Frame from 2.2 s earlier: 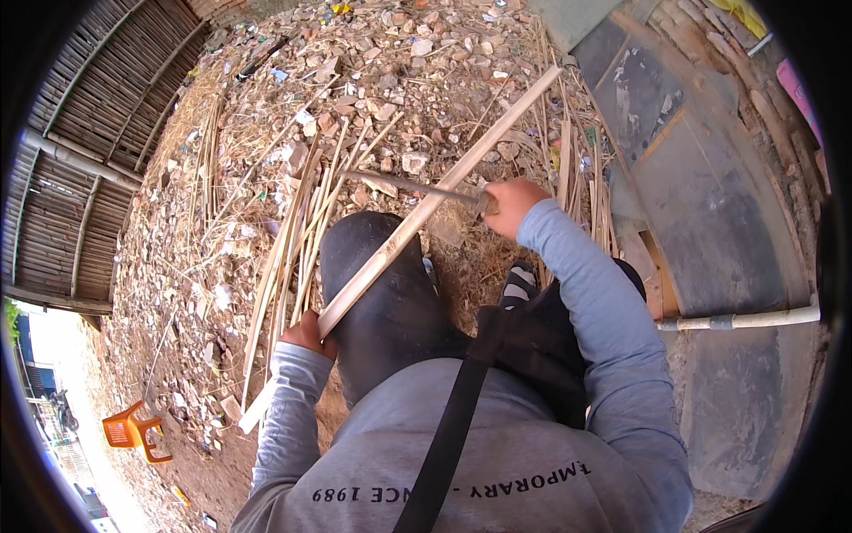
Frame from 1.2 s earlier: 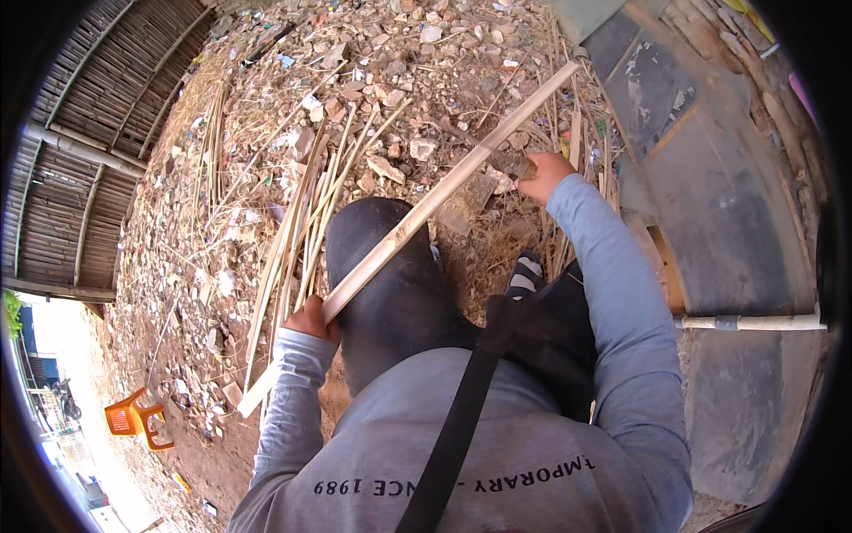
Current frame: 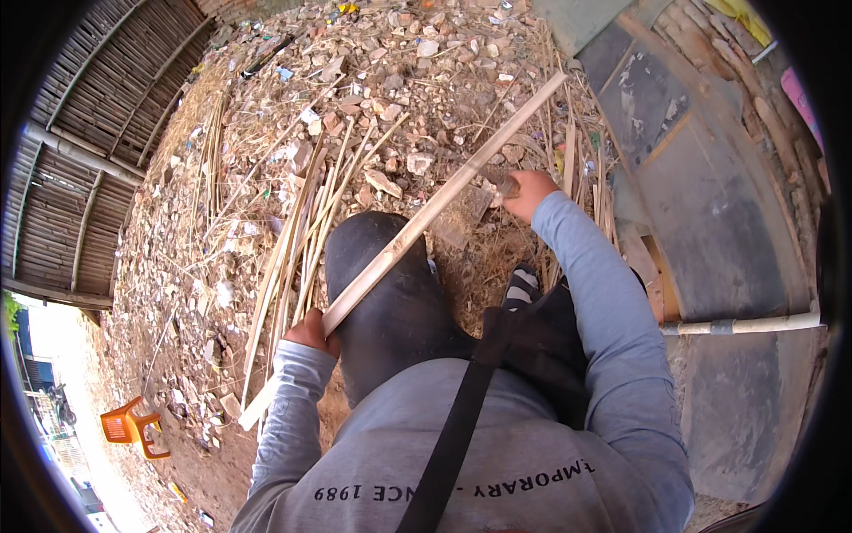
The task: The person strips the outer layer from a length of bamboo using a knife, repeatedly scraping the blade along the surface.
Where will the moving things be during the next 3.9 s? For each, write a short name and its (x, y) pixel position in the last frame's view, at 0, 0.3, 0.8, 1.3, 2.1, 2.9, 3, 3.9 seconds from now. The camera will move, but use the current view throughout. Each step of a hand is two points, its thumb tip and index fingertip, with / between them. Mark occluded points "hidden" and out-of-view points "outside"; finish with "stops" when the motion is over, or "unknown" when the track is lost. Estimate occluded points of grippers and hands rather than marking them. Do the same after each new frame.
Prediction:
long knife with wooden handle: (469, 167) (427, 209) (472, 163) (451, 175) (436, 184) (483, 161) (478, 160) (426, 188)
right hand: (504, 199)/(506, 185) (498, 227)/(496, 210) (506, 210)/(512, 198) (505, 208)/(508, 199) (496, 213)/(497, 199) (517, 193)/(519, 185) (515, 197)/(519, 188) (495, 212)/(497, 198)

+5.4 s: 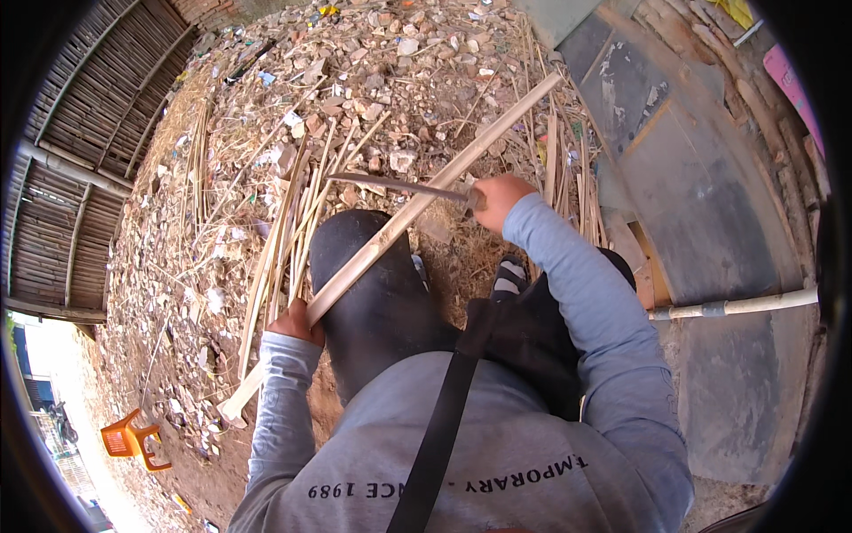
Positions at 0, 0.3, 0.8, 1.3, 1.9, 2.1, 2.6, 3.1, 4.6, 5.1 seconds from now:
long flat bamboo strip: (391, 231) (391, 234) (395, 227) (393, 228) (396, 231) (395, 229) (397, 232) (395, 228) (392, 208) (395, 219)
long knife with wooden handle: (410, 187) (424, 172) (437, 148) (443, 158) (453, 150) (429, 175) (467, 142) (440, 158) (493, 116) (435, 139)
left hand: (313, 323)/(302, 315) (315, 321)/(304, 310) (317, 321)/(309, 311) (318, 322)/(310, 313) (319, 316)/(308, 304) (319, 320)/(308, 308) (313, 313)/(308, 304) (311, 315)/(304, 305) (315, 310)/(305, 298) (324, 330)/(315, 326)
right hand: (480, 213)/(483, 197) (483, 202)/(487, 192) (489, 191)/(503, 176) (488, 191)/(497, 182) (501, 186)/(508, 180) (486, 199)/(492, 193) (507, 184)/(509, 179) (497, 192)/(500, 184) (516, 160)/(527, 155) (483, 183)/(498, 161)

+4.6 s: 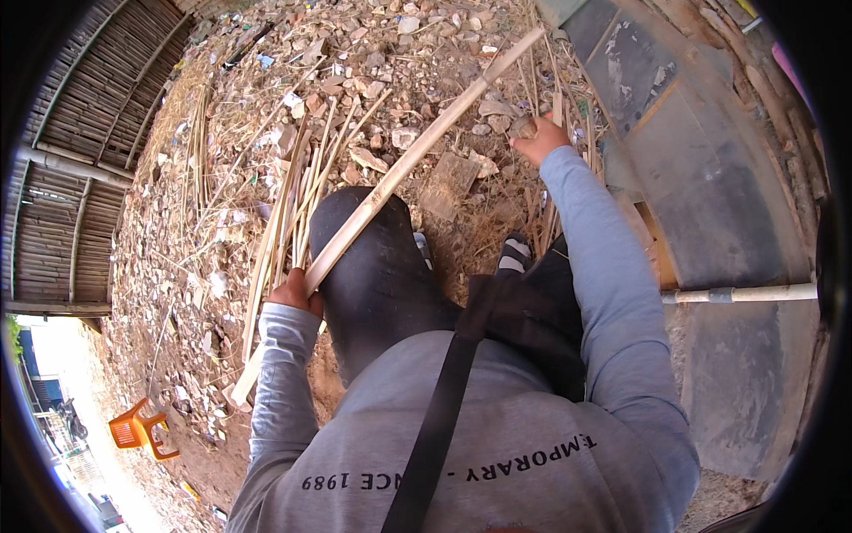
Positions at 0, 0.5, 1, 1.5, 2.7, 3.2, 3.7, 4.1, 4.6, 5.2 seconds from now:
long knife with wooden handle: (487, 91) (427, 115) (412, 141) (404, 165) (414, 149) (386, 210) (394, 206) (387, 211) (390, 207) (414, 158)
left hand: (312, 293)/(301, 282) (321, 314)/(313, 310) (322, 305)/(317, 324) (318, 302)/(319, 327) (330, 307)/(325, 323) (334, 315)/(325, 329) (343, 319)/(320, 320) (343, 318)/(319, 319) (342, 317)/(317, 321) (334, 311)/(314, 315)
right hand: (513, 134)/(524, 129) (478, 158)/(494, 135) (471, 171)/(485, 151) (468, 179)/(478, 157) (481, 169)/(491, 146) (461, 211)/(462, 181) (471, 196)/(475, 179) (467, 191)/(471, 177) (471, 192)/(472, 176) (486, 179)/(492, 167)

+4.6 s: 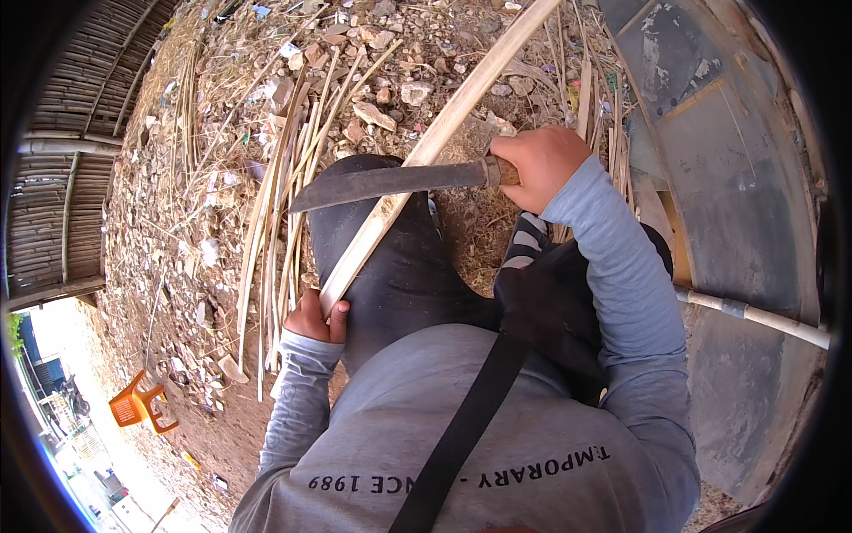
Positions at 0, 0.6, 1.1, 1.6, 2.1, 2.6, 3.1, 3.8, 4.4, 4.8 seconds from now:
long flat bamboo strip: (421, 157) (418, 158) (422, 151) (411, 143) (412, 155) (409, 168) (413, 164) (410, 167) (409, 166) (416, 163)
long knife with wooden handle: (410, 179) (442, 121) (449, 100) (472, 59) (509, 43) (512, 75) (467, 94) (470, 82) (483, 73) (495, 64)
left hand: (348, 301)/(319, 302) (339, 295)/(317, 297) (333, 287)/(311, 293) (332, 281)/(311, 288) (331, 284)/(308, 288) (329, 283)/(304, 288) (327, 281)/(302, 288) (321, 274)/(297, 277) stops
right hand: (508, 170)/(512, 151) (524, 156)/(532, 142) (520, 153)/(523, 136) (522, 133)/(527, 122) (540, 118)/(549, 108) (543, 130)/(554, 116) (526, 145)/(535, 131) (524, 141)/(527, 129) (532, 133)/(532, 125) (548, 132)/(548, 128)

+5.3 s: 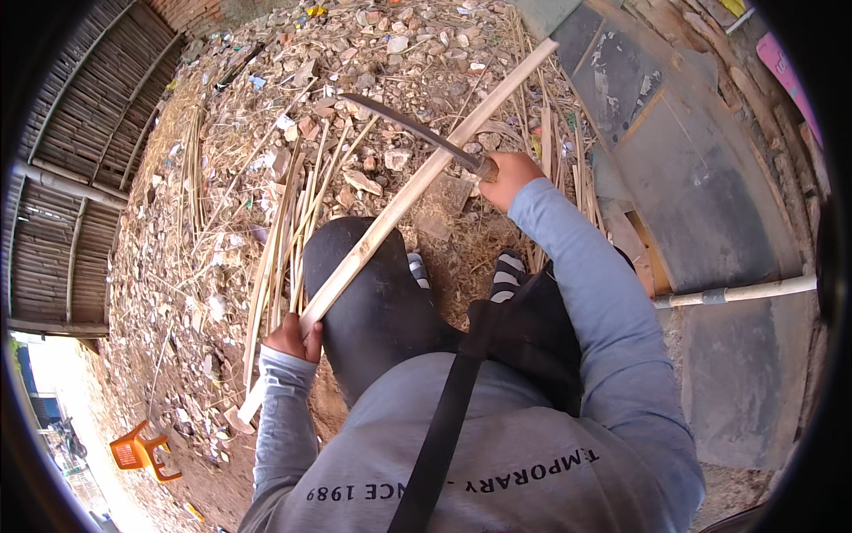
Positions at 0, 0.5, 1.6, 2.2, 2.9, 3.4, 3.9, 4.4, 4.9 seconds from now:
long knife with wooden handle: (425, 133) (426, 155) (417, 154) (415, 168) (414, 183) (415, 179) (411, 166) (423, 149) (427, 156)
left hand: (318, 324)/(300, 329) (318, 318)/(298, 326) (312, 320)/(292, 328) (324, 340)/(309, 340) (330, 343)/(320, 348) (329, 349)/(317, 354) (321, 344)/(323, 347) (314, 347)/(323, 347) (314, 346)/(322, 348)
right hand: (488, 185)/(489, 173) (493, 181)/(497, 171) (495, 179)/(496, 171) (492, 193)/(495, 178) (492, 203)/(492, 185) (489, 204)/(489, 185) (481, 192)/(480, 182) (483, 190)/(485, 179) (493, 189)/(494, 176)

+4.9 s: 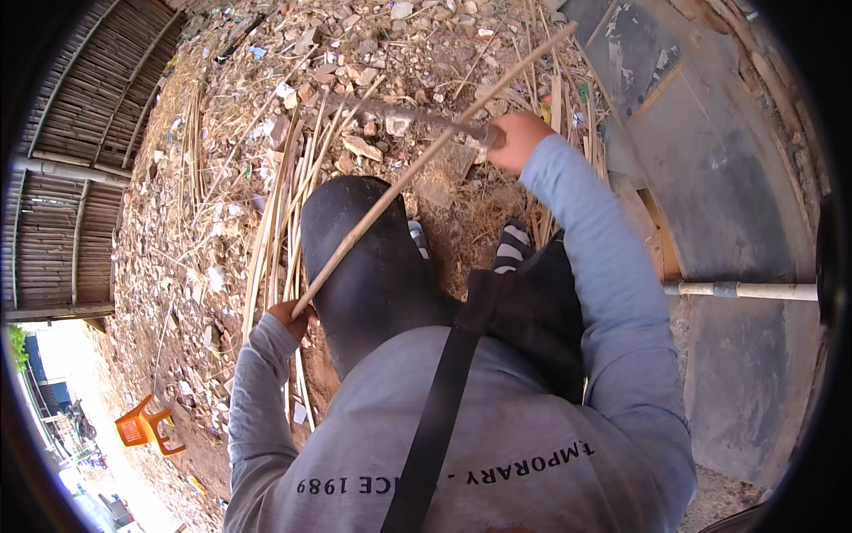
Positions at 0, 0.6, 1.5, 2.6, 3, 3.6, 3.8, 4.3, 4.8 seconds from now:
long flat bamboo strip: (395, 189) (393, 188) (405, 170) (386, 178) (384, 178) (391, 180) (388, 177) (389, 182) (376, 188)
long knife with wooden handle: (425, 117) (427, 106) (501, 50) (376, 147) (371, 147) (431, 98) (387, 140) (423, 107) (396, 160)
left hand: (306, 316)/(315, 318) (304, 313)/(311, 314) (311, 307)/(314, 308) (303, 322)/(316, 318) (306, 320)/(316, 317) (305, 315)/(316, 311) (304, 317)/(315, 312) (306, 314)/(303, 298) (293, 301)/(284, 292)
right hand: (495, 154)/(497, 140) (505, 146)/(508, 132) (538, 114)/(547, 98) (460, 173)/(462, 159) (459, 168)/(461, 153) (490, 142)/(496, 133) (476, 159)/(481, 146) (486, 150)/(496, 132) (469, 178)/(472, 159)

